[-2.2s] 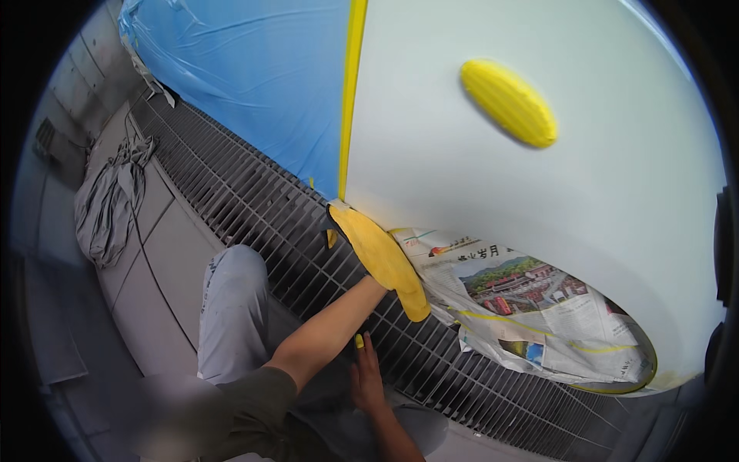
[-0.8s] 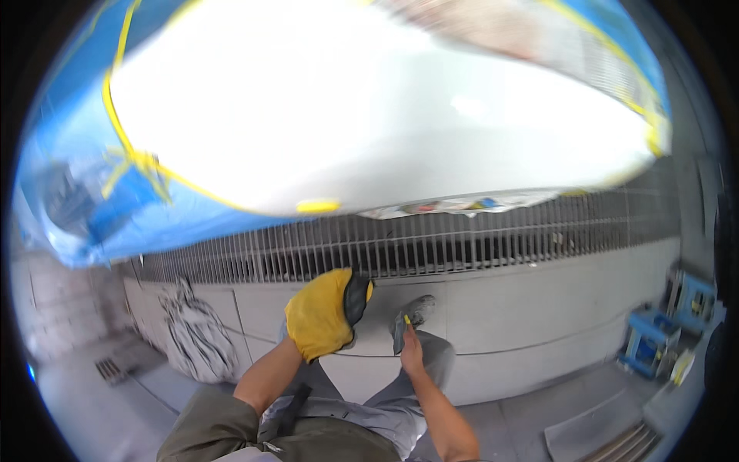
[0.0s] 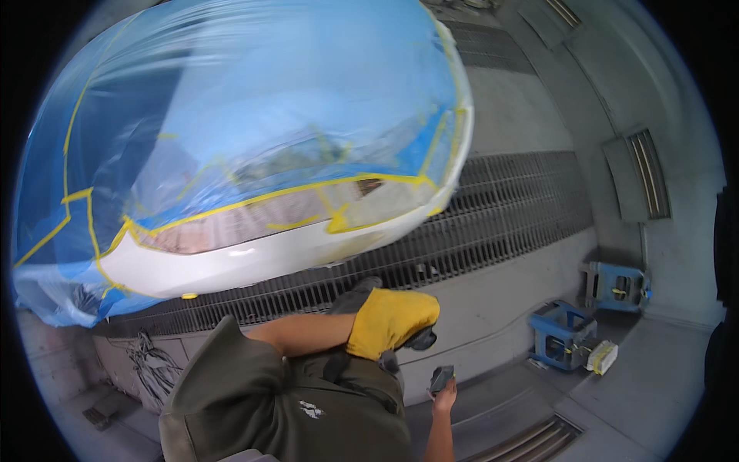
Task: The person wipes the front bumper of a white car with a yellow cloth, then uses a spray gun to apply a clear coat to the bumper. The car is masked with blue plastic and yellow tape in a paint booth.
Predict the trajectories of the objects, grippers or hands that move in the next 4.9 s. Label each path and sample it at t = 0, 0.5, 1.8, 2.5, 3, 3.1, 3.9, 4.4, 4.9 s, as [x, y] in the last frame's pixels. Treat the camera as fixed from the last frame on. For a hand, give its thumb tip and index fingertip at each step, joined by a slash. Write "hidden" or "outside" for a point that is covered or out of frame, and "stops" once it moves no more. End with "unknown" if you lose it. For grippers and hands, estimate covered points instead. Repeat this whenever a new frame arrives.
yellow and dark gray cloth: [393, 323] [533, 212] outside outside outside outside outside outside [126, 22]
small gray sanding pad: [441, 380] [542, 268] [507, 24] outside hidden hidden hidden hidden hidden
left hand: [426, 325]/[433, 317] [550, 217]/[551, 207] outside outside outside outside outside outside [110, 39]/[108, 45]
right hand: [452, 380]/[448, 375] [554, 272]/[546, 267] [510, 22]/[511, 24] outside outside outside outside outside [127, 17]/[126, 21]

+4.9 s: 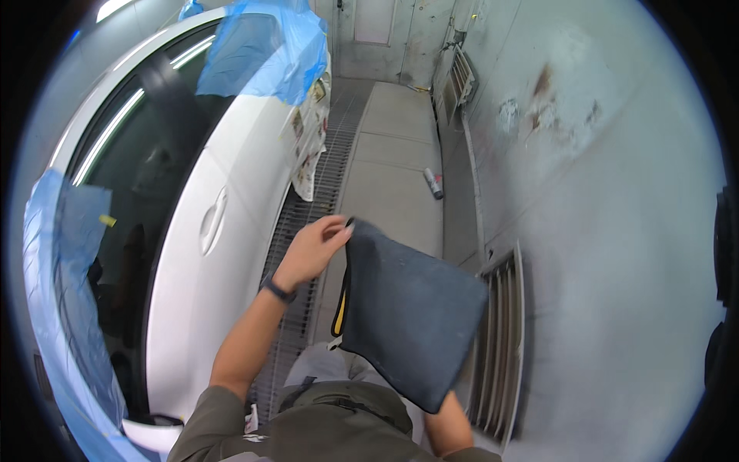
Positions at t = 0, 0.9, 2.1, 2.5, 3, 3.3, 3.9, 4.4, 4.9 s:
yellow and dark gray cloth: [406, 312] [337, 77] [313, 108] [309, 109] [318, 96] [318, 82] [317, 87] [312, 49] [305, 57]
left hand: [347, 233]/[344, 222] [339, 66]/[337, 76] [314, 109]/[315, 111] [311, 107]/[307, 108] [320, 96]/[319, 98] [322, 82]/[321, 86] [320, 85]/[321, 91] [315, 53]/[315, 54] [307, 58]/[300, 58]
right hand: [433, 318]/[424, 304] [402, 132]/[404, 133] [378, 82]/[381, 87] [368, 77]/[371, 84] [368, 78]/[370, 84] [368, 78]/[371, 83] [380, 80]/[381, 82] [379, 79]/[379, 82] [376, 74]/[378, 76]

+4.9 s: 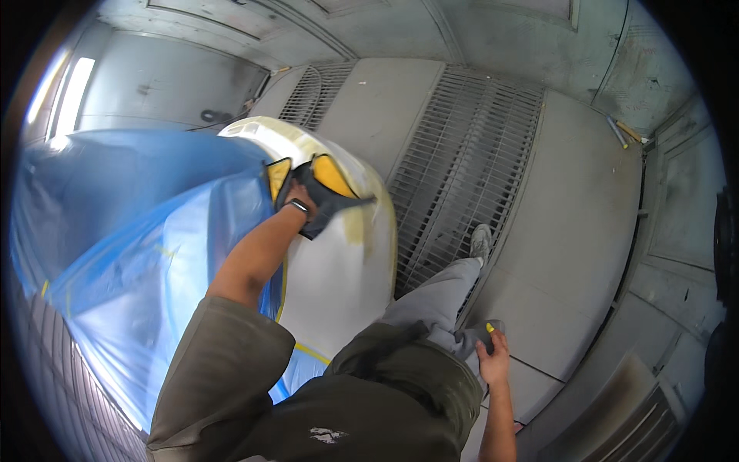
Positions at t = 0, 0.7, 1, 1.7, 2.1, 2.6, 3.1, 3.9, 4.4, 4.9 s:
yellow and dark gray cloth: [318, 193] [355, 220] [326, 167] [272, 138] [347, 181] [393, 218] [344, 177] [282, 139] [232, 145] [247, 135]
left hand: [315, 217]/[306, 197] [379, 224]/[346, 199] [333, 153]/[301, 151] [280, 127]/[273, 122] [366, 187]/[362, 178] [403, 228]/[406, 226] [353, 183]/[353, 180] [297, 132]/[277, 138] [238, 137]/[225, 143] [258, 130]/[239, 138]
right hand: [481, 342]/[492, 327] [531, 252]/[535, 236] [523, 201]/[524, 188] [482, 150]/[487, 146] [502, 143]/[502, 138] [507, 135]/[509, 134] [433, 101]/[436, 100] [393, 69]/[396, 70] [337, 76]/[341, 77] [347, 70]/[348, 71]

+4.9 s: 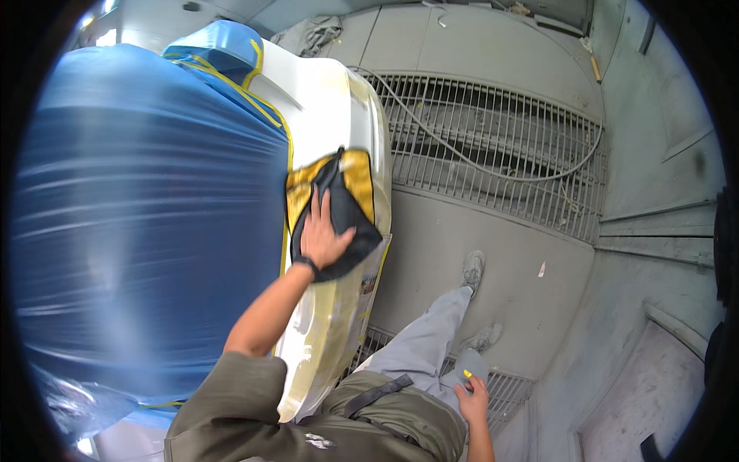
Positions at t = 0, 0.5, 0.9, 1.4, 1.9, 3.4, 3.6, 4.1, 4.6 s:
yellow and dark gray cloth: [333, 213] [333, 129] [308, 95] [364, 227] [360, 252] [350, 337] [361, 316] [384, 135] [373, 223]
left hand: [351, 232]/[324, 190] [356, 116]/[299, 102] [331, 86]/[277, 80] [356, 269]/[367, 248] [345, 283]/[357, 261] [350, 359]/[345, 352] [360, 337]/[355, 333] [382, 156]/[379, 150] [372, 236]/[380, 231]
right hand: [456, 388]/[468, 375] [465, 379]/[480, 367] [451, 371]/[465, 357] [439, 392]/[452, 380] [438, 401]/[449, 389] [482, 399]/[481, 389] [479, 389]/[478, 380] [486, 288]/[486, 278] [516, 221]/[514, 214]

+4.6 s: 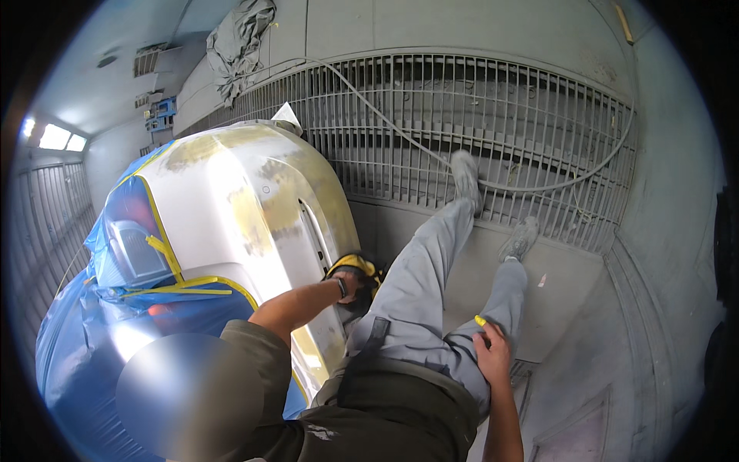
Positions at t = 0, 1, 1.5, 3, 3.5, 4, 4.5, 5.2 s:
yellow and dark gray cloth: [356, 281] [221, 218] [177, 164] [212, 150] [304, 223] [236, 142] [350, 205] [299, 148]
left hand: [355, 300]/[365, 284] [237, 235]/[208, 235] [189, 170]/[169, 172] [215, 143]/[209, 144] [304, 250]/[304, 220] [242, 146]/[244, 144] [340, 220]/[349, 218] [306, 151]/[301, 157]
right hand: [477, 337]/[481, 322] [525, 171]/[523, 168] [513, 141]/[515, 141] [507, 143]/[511, 146] [530, 141]/[532, 143] [517, 149]/[520, 151] [498, 146]/[502, 151] [472, 143]/[479, 144]

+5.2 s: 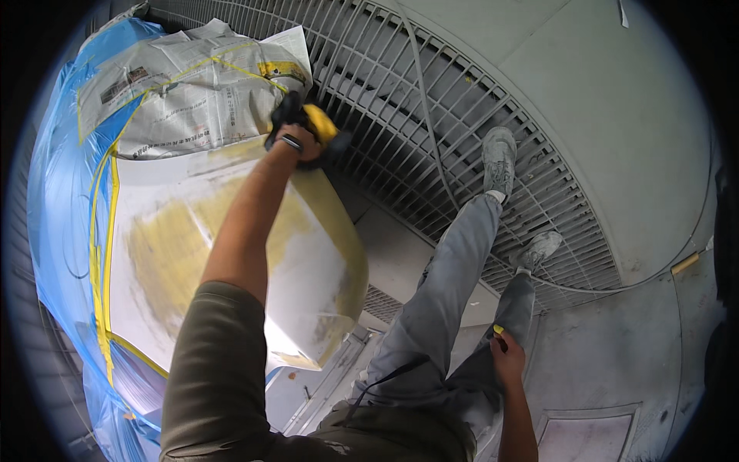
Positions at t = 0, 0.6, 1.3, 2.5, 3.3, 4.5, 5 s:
yellow and dark gray cloth: [307, 131] [378, 282] [469, 389] [391, 349] [281, 310] hidden [158, 185]
left hand: [320, 147]/[306, 140] [383, 278]/[379, 276] [474, 390]/[477, 382] [391, 352]/[396, 348] [282, 314]/[285, 313] [204, 230]/[209, 231] [159, 189]/[162, 191]
right hand: [493, 342]/[499, 332] [522, 358]/[526, 350] [526, 346]/[534, 330] [323, 333]/[325, 327] [257, 289]/[260, 284] [163, 189]/[165, 185] [171, 173]/[173, 169]

